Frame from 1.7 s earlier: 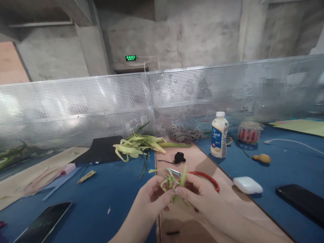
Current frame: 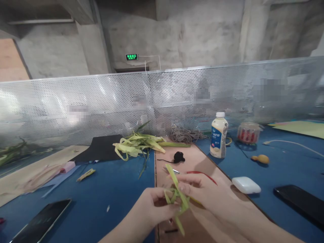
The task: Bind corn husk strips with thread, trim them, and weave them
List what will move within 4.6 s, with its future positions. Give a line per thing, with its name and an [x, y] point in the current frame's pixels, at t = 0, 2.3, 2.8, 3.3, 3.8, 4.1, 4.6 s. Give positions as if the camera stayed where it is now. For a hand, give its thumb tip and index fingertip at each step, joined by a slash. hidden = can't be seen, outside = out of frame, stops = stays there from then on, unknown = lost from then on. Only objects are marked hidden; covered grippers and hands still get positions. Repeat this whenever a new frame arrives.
left hand: [183, 207]/[182, 207] [188, 211]/[191, 206] [187, 209]/[189, 204] [186, 208]/[190, 204] [180, 206]/[179, 210] [180, 206]/[169, 196] [178, 204]/[172, 193]
right hand: [176, 184]/[165, 182] [188, 200]/[174, 189] [180, 192]/[181, 195] [181, 193]/[183, 194] [182, 190]/[185, 193] [182, 192]/[184, 194] [182, 194]/[183, 195]

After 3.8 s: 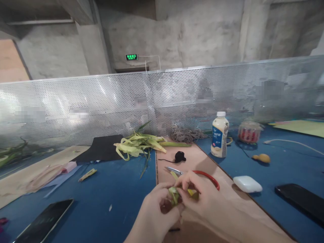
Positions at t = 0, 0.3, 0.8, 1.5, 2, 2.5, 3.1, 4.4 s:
woven corn husk strips: [174, 196] [174, 195] [173, 196] [179, 192] [178, 190] [177, 186] [177, 188] [166, 188]
left hand: [182, 205]/[181, 209] [182, 205]/[171, 195] [180, 203]/[174, 192] [177, 194]/[179, 187] [174, 189]/[174, 186] [172, 186]/[170, 188] [174, 185]/[171, 187] [151, 168]/[154, 182]
right hand: [184, 190]/[187, 192] [184, 191]/[186, 193] [184, 193]/[185, 194] [181, 187]/[181, 187] [185, 185]/[174, 180] [182, 180]/[174, 177] [181, 180]/[178, 184] [179, 204]/[170, 166]

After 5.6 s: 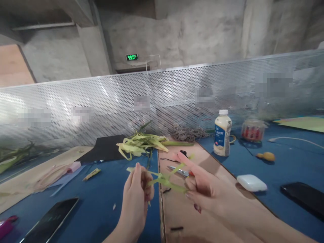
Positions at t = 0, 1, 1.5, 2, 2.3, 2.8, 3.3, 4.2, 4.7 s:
woven corn husk strips: [164, 180] [173, 192] [168, 189] [170, 191] [173, 192] [176, 195] [175, 193] [174, 190] [177, 192]
left hand: [142, 164]/[148, 176] [171, 180]/[169, 187] unknown

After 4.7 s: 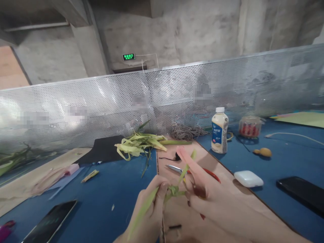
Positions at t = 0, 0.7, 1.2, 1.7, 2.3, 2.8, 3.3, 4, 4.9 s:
woven corn husk strips: [174, 191] [171, 182] [177, 193] [177, 192] [177, 189] [180, 191] [177, 187] [174, 188] [177, 187]
left hand: [166, 183]/[168, 196] [163, 179]/[168, 190] [168, 187]/[169, 200] [166, 184]/[168, 199] [183, 196]/[177, 187] [183, 193]/[183, 196] [174, 182]/[176, 185] [175, 181]/[175, 189] [170, 187]/[166, 167]
right hand: [195, 192]/[181, 151] [191, 190]/[187, 149] [179, 203]/[170, 189] [180, 195]/[179, 200] [187, 180]/[173, 167] [188, 184]/[171, 172] [184, 185]/[171, 165] [186, 198]/[171, 168] [180, 198]/[168, 182]

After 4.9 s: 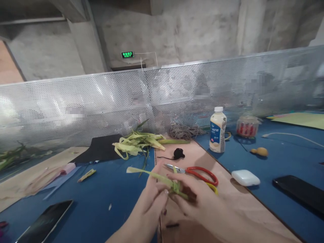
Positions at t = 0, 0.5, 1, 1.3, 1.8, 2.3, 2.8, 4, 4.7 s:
woven corn husk strips: [175, 186] [178, 187] [181, 184] [180, 182] [171, 181] [173, 188] [170, 187] [168, 181] [171, 187]
left hand: [168, 186]/[164, 167] [173, 192]/[173, 174] [175, 192]/[178, 201] [173, 190]/[171, 173] [167, 178]/[170, 188] [169, 188]/[171, 193] [166, 184]/[170, 196] [166, 175]/[165, 186] [172, 179]/[164, 191]
right hand: [178, 197]/[166, 182] [176, 194]/[168, 188] [182, 189]/[179, 193] [181, 186]/[176, 184] [177, 192]/[168, 172] [174, 193]/[171, 189] [175, 191]/[175, 190] [181, 188]/[172, 190] [184, 193]/[181, 195]

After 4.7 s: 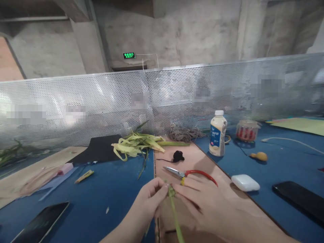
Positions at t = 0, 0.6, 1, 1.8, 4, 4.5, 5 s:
woven corn husk strips: [171, 191] [170, 191] [171, 192] [169, 194] [157, 191] [157, 199] [156, 193]
left hand: [172, 183]/[164, 196] [171, 185]/[163, 197] [171, 185]/[169, 189] [168, 186]/[169, 195] unknown
right hand: [184, 198]/[180, 200] [184, 198]/[172, 189] [186, 197]/[168, 186] [183, 197]/[163, 184] [159, 189]/[158, 179] [160, 201]/[159, 189] [164, 198]/[160, 185]

